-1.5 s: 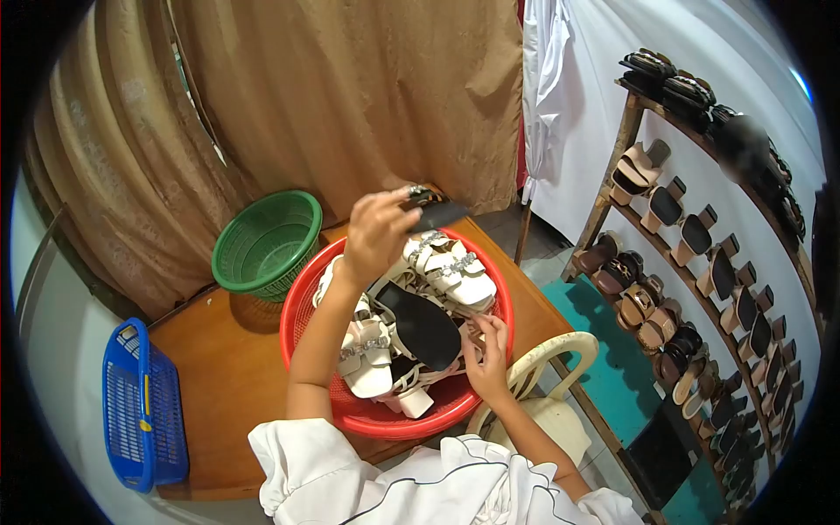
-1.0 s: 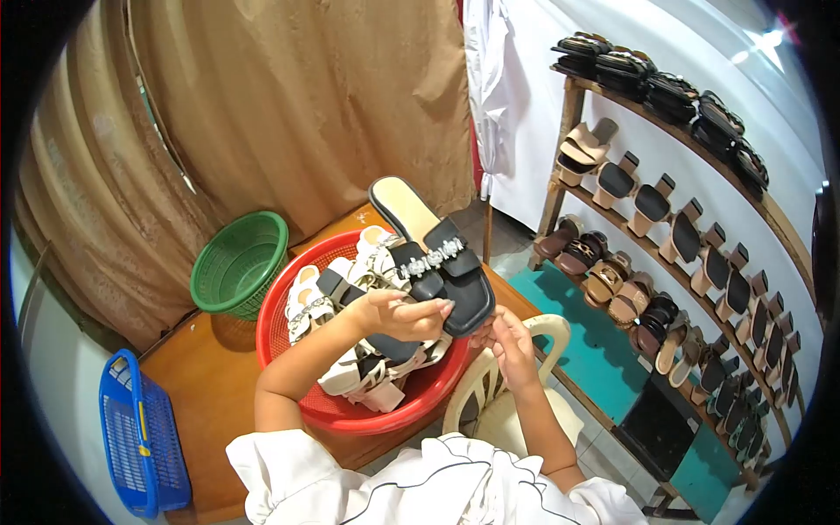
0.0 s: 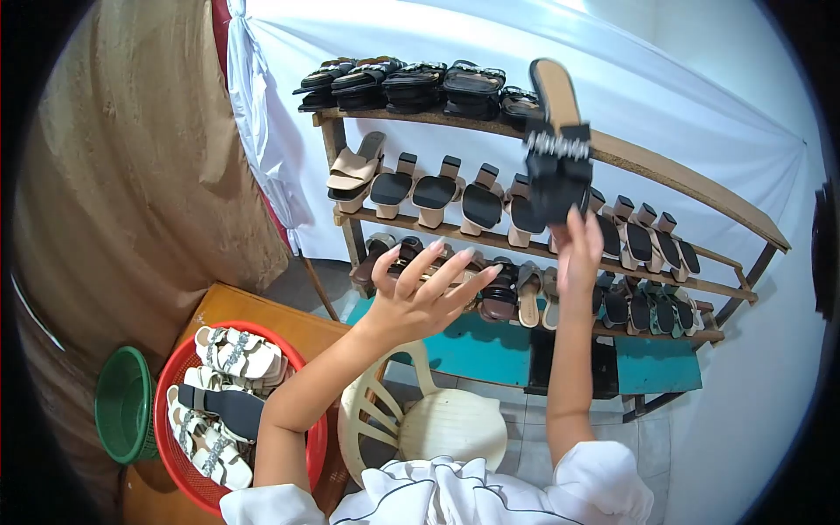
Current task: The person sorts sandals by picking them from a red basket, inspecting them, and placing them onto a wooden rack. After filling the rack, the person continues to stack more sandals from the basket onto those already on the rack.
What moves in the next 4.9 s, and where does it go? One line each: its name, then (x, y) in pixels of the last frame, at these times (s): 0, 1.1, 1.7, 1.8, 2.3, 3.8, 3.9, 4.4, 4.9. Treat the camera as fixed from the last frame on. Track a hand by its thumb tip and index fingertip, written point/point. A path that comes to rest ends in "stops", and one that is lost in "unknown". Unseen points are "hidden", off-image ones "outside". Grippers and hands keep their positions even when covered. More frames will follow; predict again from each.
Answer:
black jeweled sandal pair: (558, 142) (527, 94) stops
left hand: (464, 290)/(490, 271) (490, 212)/(477, 172) (525, 108)/(497, 110) (522, 108)/(499, 108) (531, 118)/(509, 111) (520, 120)/(491, 116) (515, 130)/(485, 124) (363, 275)/(343, 242) (209, 468)/(187, 453)
right hand: (575, 211)/(570, 201) (553, 95)/(551, 103) (563, 102)/(555, 103) (562, 106)/(554, 105) (555, 105)/(552, 104) (559, 103)/(552, 97) (563, 112)/(565, 103) (400, 236)/(411, 201) (254, 402)/(246, 385)

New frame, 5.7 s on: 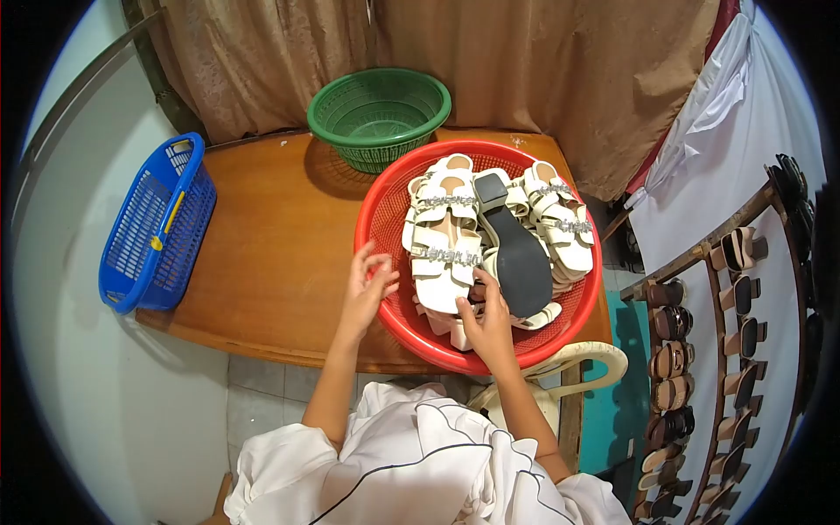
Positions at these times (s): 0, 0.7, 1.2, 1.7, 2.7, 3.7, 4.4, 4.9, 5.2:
white jeweled sandal pair: (445, 243) (451, 229) (450, 268) (474, 303) (694, 381) hidden hidden hidden hidden
left hand: (389, 265)/(371, 244) (443, 293)/(416, 247) (379, 236)/(434, 229) (428, 271)/(467, 258) (610, 390)/(621, 376) (639, 416)/(647, 411) (605, 367)/(617, 361) (515, 314)/(530, 303) (501, 308)/(518, 299)
right hand: (463, 301)/(479, 274) (471, 301)/(497, 268) (499, 338)/(501, 307) (506, 391)/(512, 353) (644, 449)/(667, 438) unknown

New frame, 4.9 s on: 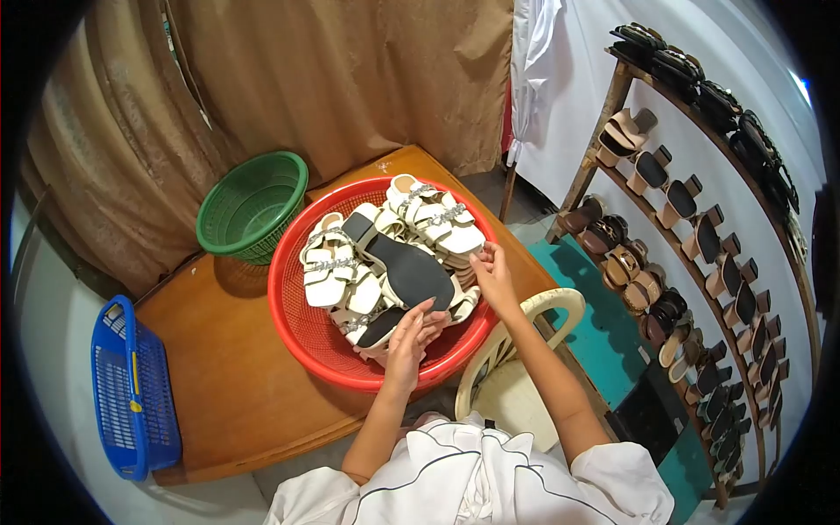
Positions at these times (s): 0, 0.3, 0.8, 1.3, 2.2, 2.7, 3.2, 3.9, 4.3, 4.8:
white jeweled sandal pair: (436, 217) (435, 216) (482, 216) (660, 290) hidden (806, 232) stops
left hand: (418, 319)/(430, 302) (404, 321)/(418, 305) (430, 297)/(440, 276) (648, 323)/(643, 297) (805, 313)/(801, 270) (807, 269)/(793, 221) (803, 264)/(790, 213) (541, 291)/(527, 253) (385, 302)/(362, 276) (375, 295)/(352, 271)
right hand: (471, 258)/(485, 243) (466, 237)/(465, 235) (526, 263)/(523, 250) (663, 357)/(672, 342) unknown

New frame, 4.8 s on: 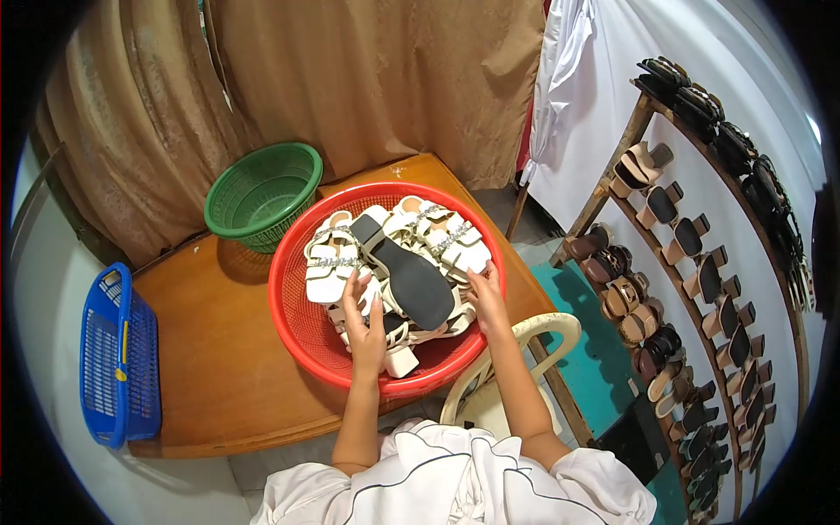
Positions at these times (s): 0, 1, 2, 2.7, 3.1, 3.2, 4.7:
white jeweled sandal pair: (445, 235) (443, 226) (431, 328) (472, 334) (597, 350) (647, 363) hidden
left hand: (376, 298)/(356, 272) (373, 302)/(352, 277) (371, 306)/(374, 260) (423, 291)/(422, 263) (587, 281)/(599, 261) (641, 295)/(647, 279) (782, 328)/(804, 318)
right hand: (469, 268)/(488, 258) (467, 237)/(460, 238) (512, 380)/(492, 356) (545, 392)/(525, 358) (599, 426)/(591, 407) (624, 442)/(622, 420) unknown

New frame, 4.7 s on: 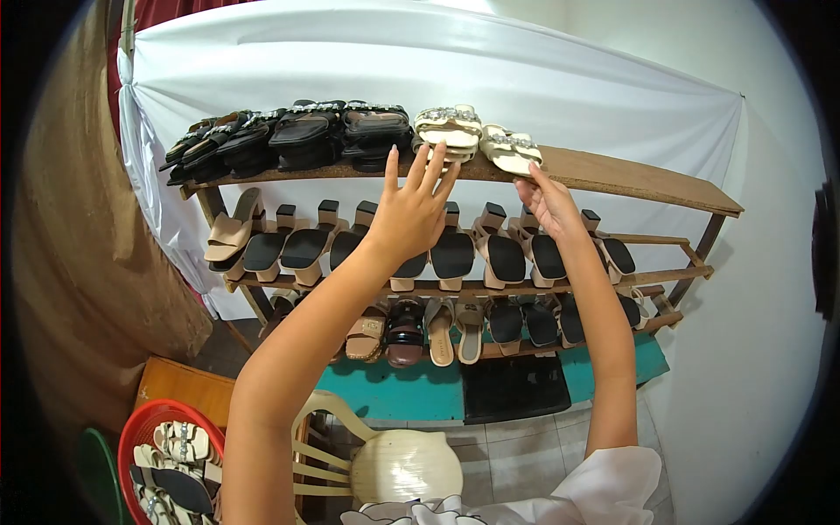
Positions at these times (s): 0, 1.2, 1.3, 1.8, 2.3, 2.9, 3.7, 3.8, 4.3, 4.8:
white jeweled sandal pair: (152, 504) (152, 504) (152, 504) (152, 504) (152, 504) (151, 506) (126, 488) (132, 481) (150, 454) (172, 439)
left hand: (438, 211)/(456, 165) (185, 492)/(160, 467) (182, 512)/(157, 488) outside outside outside/(151, 523) outside/(134, 516) outside/(144, 514) (185, 520)/(176, 514) (110, 415)/(129, 396)
right hand: (531, 162)/(522, 170) (212, 445)/(211, 438) (208, 469)/(205, 461) (191, 497)/(194, 493) (174, 495)/(182, 491) (173, 496)/(177, 490) (164, 498)/(160, 482) (157, 498)/(156, 495) (180, 503)/(170, 475) (213, 482)/(205, 457)

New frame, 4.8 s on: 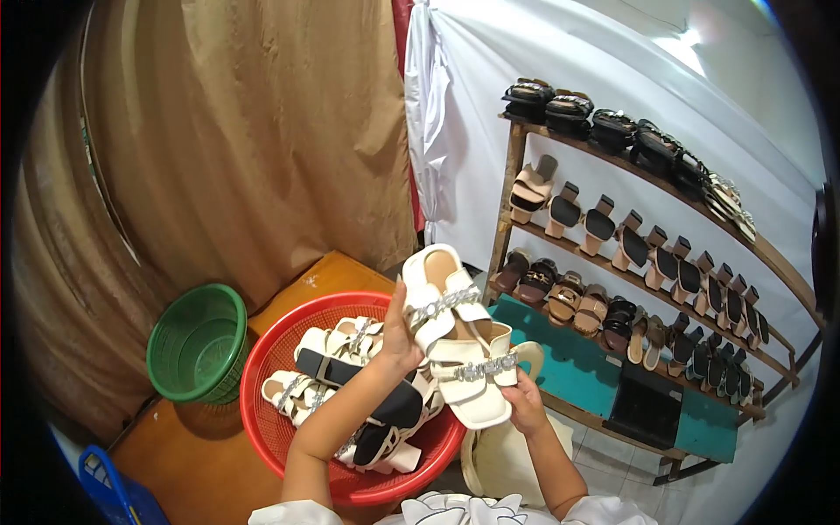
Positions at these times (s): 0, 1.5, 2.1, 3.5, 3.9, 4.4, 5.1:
white jeweled sandal pair: (457, 336) (780, 249) (766, 220) (759, 219) hidden hidden hidden
white jeweled sandal pair: (364, 336) (364, 336) (364, 336) (364, 336) (364, 336) (382, 340) (379, 337)
left hand: (404, 285)/(430, 275) (765, 270)/(757, 251) (773, 249)/(763, 231) (506, 379)/(474, 371) (448, 399)/(417, 388) (446, 400)/(415, 388) (457, 401)/(424, 385)
right hand: (502, 389)/(496, 362) (778, 286)/(782, 269) (763, 228)/(760, 220) (519, 371)/(518, 352) (442, 347)/(427, 353) (413, 347)/(405, 342) (416, 341)/(409, 339)

